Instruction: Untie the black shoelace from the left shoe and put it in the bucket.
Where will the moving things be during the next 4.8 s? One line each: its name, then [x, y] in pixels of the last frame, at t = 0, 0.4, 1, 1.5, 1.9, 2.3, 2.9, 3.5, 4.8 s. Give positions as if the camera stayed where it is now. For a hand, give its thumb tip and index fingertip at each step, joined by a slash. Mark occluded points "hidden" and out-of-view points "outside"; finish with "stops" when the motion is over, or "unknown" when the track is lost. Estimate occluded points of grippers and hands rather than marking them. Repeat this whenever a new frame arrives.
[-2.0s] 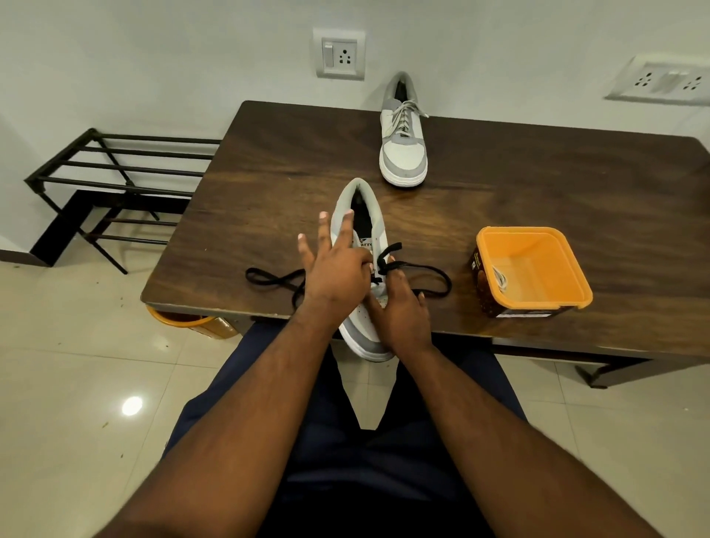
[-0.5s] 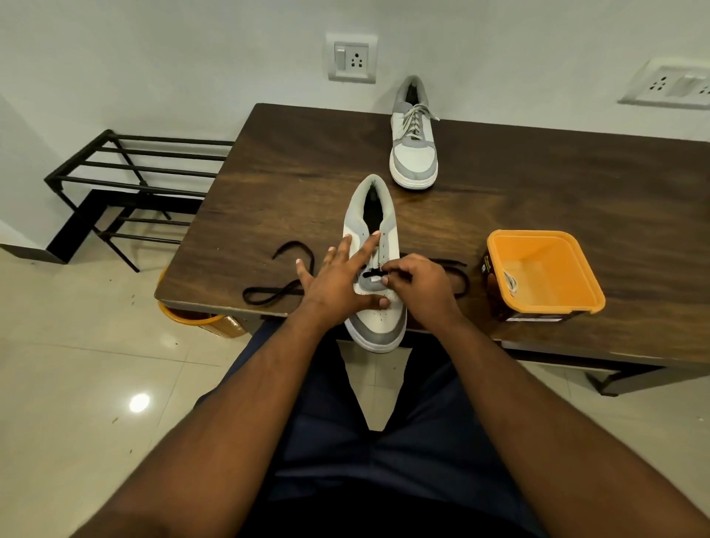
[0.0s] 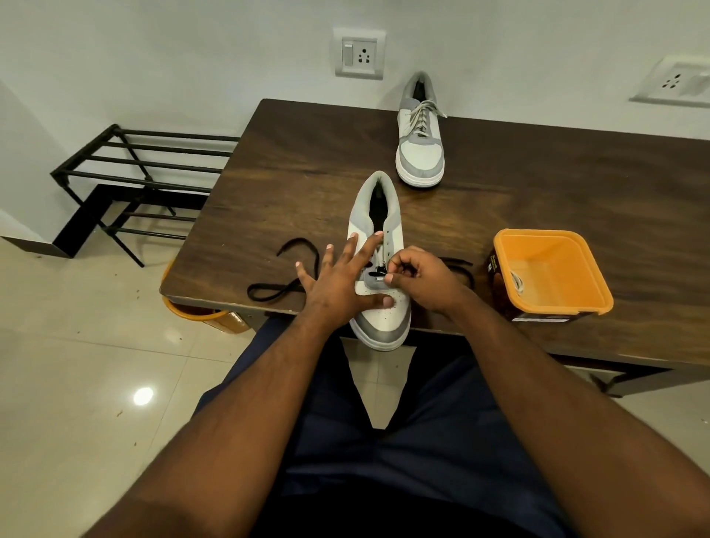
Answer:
black shoelace: [382, 273] [379, 273] [382, 272] [387, 282] [401, 285] [392, 286] [403, 286] [441, 264] [409, 270]
right hand: [385, 278]/[389, 275] [380, 272]/[384, 280] [397, 277]/[390, 272] [391, 255]/[404, 268] [399, 289]/[409, 299] [382, 272]/[401, 281] [403, 248]/[421, 270] [495, 201]/[497, 208] [393, 273]/[394, 273]

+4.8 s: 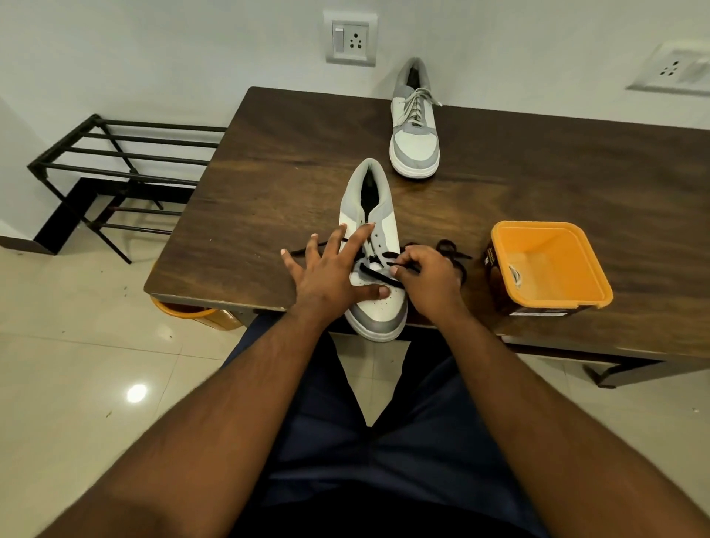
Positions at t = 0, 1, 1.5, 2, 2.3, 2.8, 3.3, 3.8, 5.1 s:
black shoelace: [405, 264] [402, 257] [395, 264] [436, 252] [403, 261] [436, 258] [430, 260] [394, 272] [396, 272]
left hand: [393, 287]/[370, 219] [391, 285]/[369, 218] [392, 284]/[368, 220] [393, 287]/[368, 221] [362, 272]/[347, 235] [361, 262]/[354, 275] [364, 283]/[358, 292] [353, 241]/[339, 257] [365, 253]/[350, 261]
right hand: [388, 268]/[389, 268] [413, 243]/[411, 243] [394, 260]/[391, 252] [481, 201]/[481, 201] [406, 248]/[414, 230] [353, 277]/[385, 248] [362, 276]/[390, 257] [349, 279]/[388, 259] [370, 273]/[391, 256]

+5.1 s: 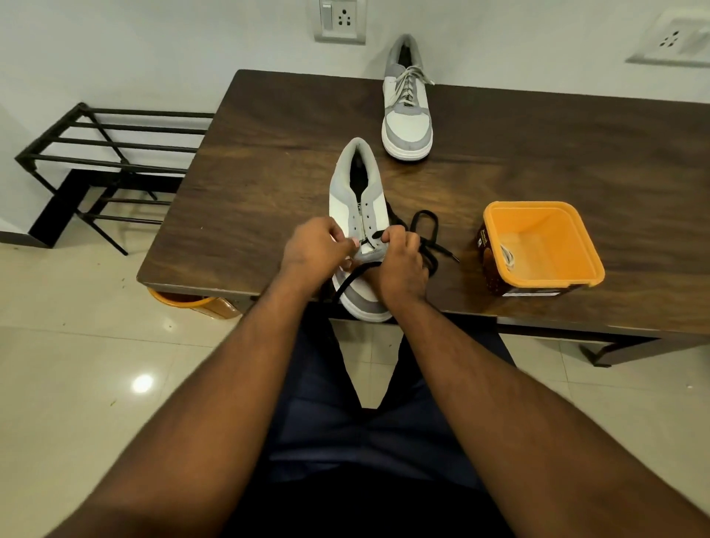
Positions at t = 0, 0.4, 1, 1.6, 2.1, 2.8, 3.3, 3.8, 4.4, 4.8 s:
white and grey left sneaker: [361, 228] [361, 228] [362, 229] [362, 229] [363, 243] stops
black shoelace: [388, 255] [386, 256] [371, 262] [357, 272] [339, 249] [306, 96] [88, 98] [25, 74] [110, 190] [164, 268]
left hand: [356, 237]/[342, 246] [360, 263]/[348, 269] [346, 230]/[342, 233] [314, 315]/[308, 321] [332, 224]/[341, 231] outside outside [11, 18]/[34, 12] [101, 161]/[114, 161] [133, 218]/[140, 214]
right hand: [363, 257]/[383, 240] [370, 263]/[383, 241] [354, 260]/[383, 241] [340, 261]/[381, 241] [358, 229]/[371, 176] [334, 71]/[325, 32] [362, 182]/[382, 191] [50, 29]/[46, 18] [134, 163]/[118, 163] [163, 194]/[161, 193]

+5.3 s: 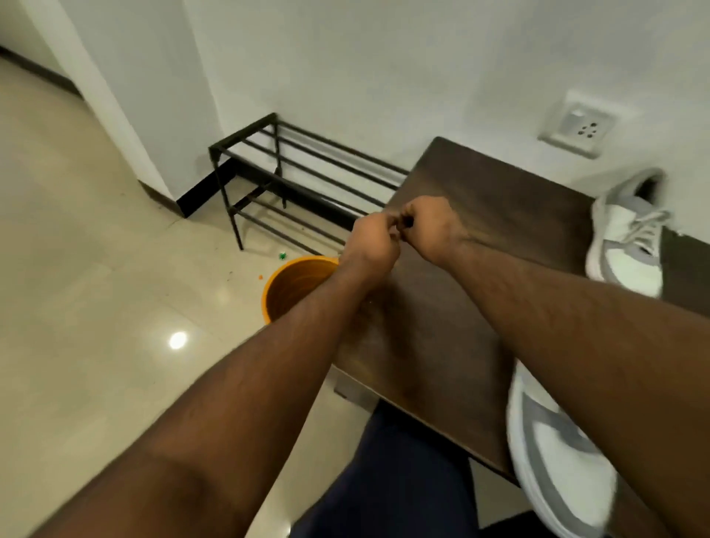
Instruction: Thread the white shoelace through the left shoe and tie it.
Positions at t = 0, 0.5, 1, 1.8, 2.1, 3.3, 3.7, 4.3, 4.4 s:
white and grey left sneaker: [560, 449] [560, 449] [560, 449] [560, 449] [560, 449] [574, 417] [580, 428] stops
white shoelace: outside outside outside outside [603, 424] [462, 365] [470, 374] stops
left hand: [391, 235]/[400, 232] outside outside [697, 515]/outside [494, 370]/[508, 389] [575, 449]/[591, 441] [607, 460]/[611, 453] [612, 462]/[602, 456] [603, 456]/[598, 455]
right hand: [404, 227]/[399, 231] outside outside outside outside [629, 466]/[614, 469] [642, 482]/[626, 485] [625, 477]/[619, 475] [623, 482]/[622, 480]

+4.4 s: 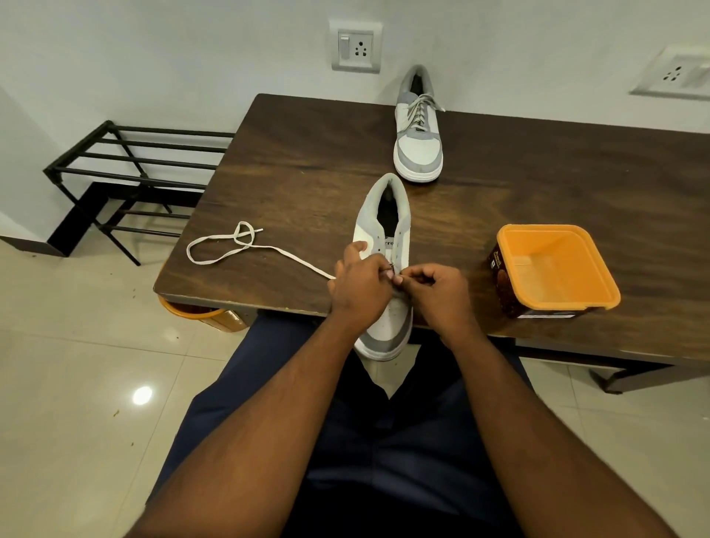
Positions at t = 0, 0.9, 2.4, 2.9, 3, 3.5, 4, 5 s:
white shoelace: [273, 249] [290, 256] [365, 289] [379, 285] [378, 285] [355, 301] [371, 269] [379, 277]
left hand: [387, 270]/[388, 272] [357, 240]/[363, 257] [372, 215]/[375, 222] [366, 207]/[368, 171] [358, 222]/[359, 204] [328, 303]/[319, 280] [363, 272]/[360, 243] [362, 272]/[370, 277]
right hand: [397, 278]/[397, 278] [396, 267]/[404, 280] [403, 268]/[406, 276] [404, 269]/[407, 284] [407, 269]/[408, 287] [404, 286]/[409, 278] [369, 287]/[360, 276] [387, 268]/[387, 265]

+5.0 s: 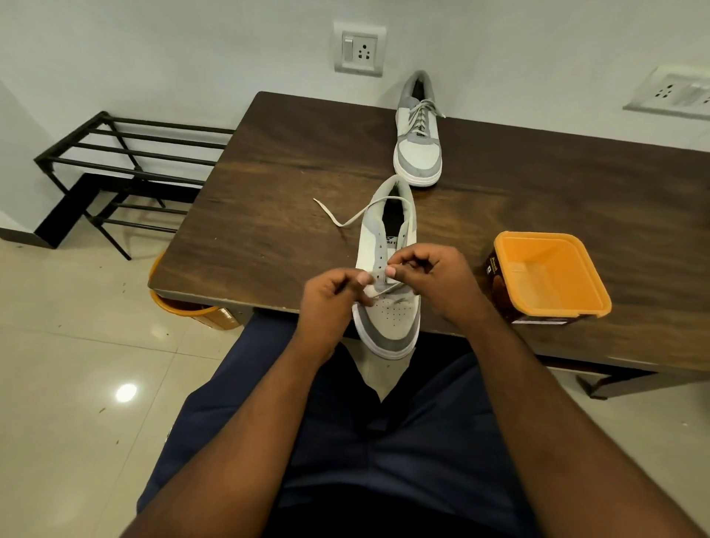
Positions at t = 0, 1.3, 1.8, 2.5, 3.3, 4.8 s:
white shoelace: [379, 280] [370, 280] [375, 281] [378, 276] [399, 219] [394, 209]
left hand: [362, 274]/[370, 279] [365, 275]/[365, 279] [370, 277]/[372, 280] [392, 238]/[368, 221] [385, 247]/[369, 233] [414, 305]/[372, 247]
right hand: [388, 270]/[388, 267] [390, 275]/[383, 272] [387, 276]/[383, 277] [390, 268]/[386, 275] [411, 176]/[404, 161] [405, 206]/[416, 220]

